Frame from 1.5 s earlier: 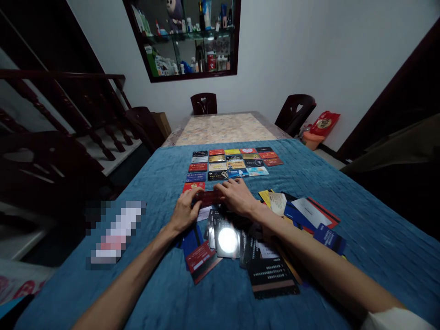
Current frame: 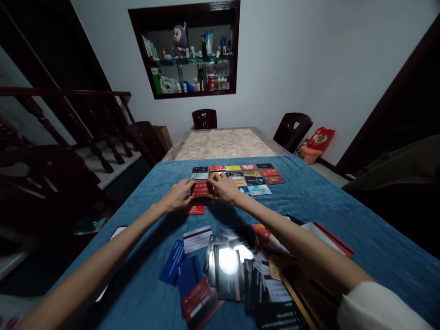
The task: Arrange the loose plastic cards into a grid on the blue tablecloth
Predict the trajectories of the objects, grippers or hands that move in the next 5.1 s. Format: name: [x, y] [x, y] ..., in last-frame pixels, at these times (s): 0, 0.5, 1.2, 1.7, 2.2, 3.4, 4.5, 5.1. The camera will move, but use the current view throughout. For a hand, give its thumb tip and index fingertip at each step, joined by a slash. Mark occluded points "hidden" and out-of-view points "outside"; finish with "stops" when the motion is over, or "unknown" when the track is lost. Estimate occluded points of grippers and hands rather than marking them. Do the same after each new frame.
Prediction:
silver card: [323, 237] [323, 237] [323, 237] [323, 237] [323, 237] hidden [283, 221] [281, 224]
left hand: [192, 196]/[198, 187] [187, 189]/[193, 185] [189, 190]/[194, 188] [188, 190]/[194, 187] [189, 190]/[195, 185] [256, 222]/[263, 220] [279, 232]/[283, 229] [271, 231]/[273, 227]
right hand: [209, 197]/[208, 184] [203, 189]/[205, 181] [205, 189]/[206, 186] [206, 187]/[205, 185] [211, 186]/[208, 184] [277, 214]/[276, 215] [293, 227]/[283, 222] [288, 236]/[283, 224]

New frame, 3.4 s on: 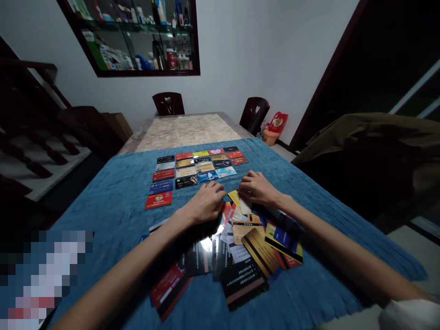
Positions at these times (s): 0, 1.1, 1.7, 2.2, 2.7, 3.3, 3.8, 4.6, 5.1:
silver card: hidden [245, 198] [243, 200] [243, 203] [243, 201] [238, 194] [240, 193] [246, 192] [238, 190]
left hand: [221, 203]/[227, 200] [241, 208]/[245, 204] [235, 208]/[237, 204] [234, 210]/[233, 209] [233, 206]/[230, 208] [223, 194]/[232, 194] [224, 194]/[233, 194] [236, 191]/[241, 189] [229, 191]/[234, 188]
right hand: [240, 192]/[240, 193] [252, 201]/[245, 198] [248, 209]/[245, 200] [248, 214]/[242, 201] [250, 208]/[244, 202] [249, 195]/[248, 198] [251, 193]/[249, 195] [250, 186]/[244, 184] [245, 193]/[238, 185]

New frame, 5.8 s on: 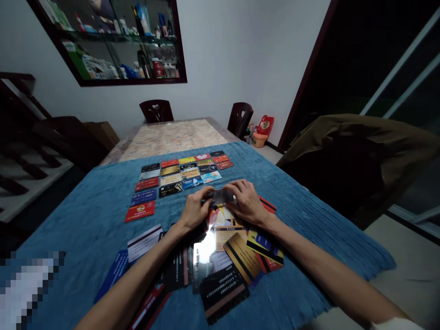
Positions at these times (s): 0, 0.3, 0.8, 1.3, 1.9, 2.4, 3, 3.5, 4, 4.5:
silver card: [221, 196] [221, 197] [230, 186] [233, 174] [231, 171] stops
left hand: [210, 200]/[217, 193] [211, 200]/[216, 190] [218, 197]/[226, 183] [227, 183]/[227, 176] [225, 177]/[225, 174] [224, 176]/[225, 176] [226, 175]/[228, 177] [226, 176]/[228, 179] [227, 180]/[231, 180] [239, 219]/[249, 207]
right hand: [227, 200]/[223, 188] [228, 200]/[224, 188] [236, 194]/[232, 180] [237, 180]/[235, 172] [234, 176]/[232, 169] [233, 175]/[232, 170] [235, 174]/[233, 171] [235, 173]/[234, 171] [240, 177]/[238, 176] [244, 198]/[243, 200]

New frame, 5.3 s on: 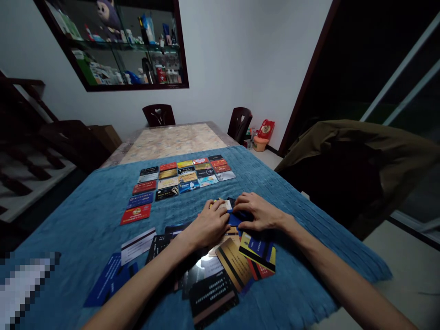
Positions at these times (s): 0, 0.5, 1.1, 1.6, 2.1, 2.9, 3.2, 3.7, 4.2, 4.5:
dark blue card: [235, 220] [233, 221] [235, 216] [232, 210] [232, 206] [230, 204] [229, 206] [221, 204] [221, 202] [220, 200]
left hand: [230, 226]/[229, 221] [227, 227]/[223, 226] [228, 221]/[224, 225] [220, 211]/[221, 216] [218, 208]/[223, 209] [214, 207]/[222, 200] [217, 208]/[224, 202] [210, 202]/[214, 201] [208, 201]/[212, 200] [207, 201]/[211, 199]
right hand: [236, 228]/[233, 215] [235, 227]/[232, 218] [241, 218]/[237, 219] [240, 211]/[239, 213] [239, 208]/[244, 213] [236, 200]/[233, 199] [231, 203]/[229, 202] [228, 209]/[224, 198] [230, 207]/[226, 196] [231, 206]/[225, 194]

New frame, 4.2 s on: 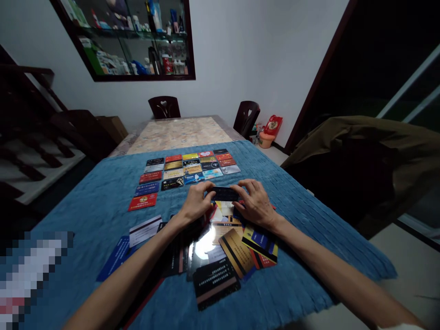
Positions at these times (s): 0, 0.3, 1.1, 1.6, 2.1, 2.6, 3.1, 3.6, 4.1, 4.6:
dark blue card: [225, 194] [223, 193] [200, 198] [178, 201] [151, 195] [141, 190] stops
left hand: [212, 192]/[216, 192] [212, 192]/[215, 191] [193, 205]/[200, 190] [173, 209]/[181, 192] [149, 204]/[157, 191] [137, 198]/[145, 188] [138, 197]/[147, 189] [139, 197]/[147, 191] [136, 197]/[146, 193] [134, 198]/[144, 194]
right hand: [234, 199]/[230, 188] [235, 198]/[230, 186] [218, 200]/[211, 189] [199, 205]/[192, 193] [173, 202]/[168, 189] [160, 193]/[156, 186] stops

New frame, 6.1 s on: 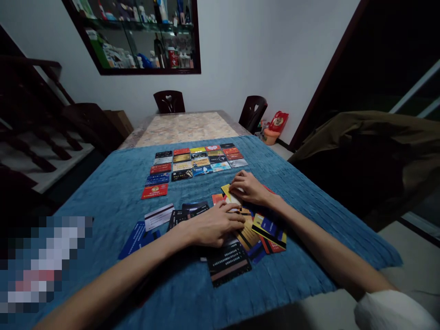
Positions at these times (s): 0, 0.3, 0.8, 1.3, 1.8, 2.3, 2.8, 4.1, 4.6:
gold card with black stripe: [246, 235] [235, 218] [225, 210] [222, 202] [218, 197] [215, 197] [214, 194] [207, 179] [191, 168]
left hand: [226, 236]/[246, 237] [225, 222]/[230, 221] [217, 217]/[220, 214] [213, 203]/[213, 210] [201, 199]/[214, 197] [200, 201]/[211, 196] [201, 197]/[207, 194] [194, 186]/[199, 171] [180, 174]/[184, 164]
right hand: [230, 190]/[228, 192] [230, 194]/[228, 195] [229, 220]/[227, 209] [229, 204]/[223, 204] [225, 201]/[221, 196] [226, 199]/[219, 191] [222, 199]/[216, 188] [213, 183]/[209, 170] [199, 171]/[194, 161]

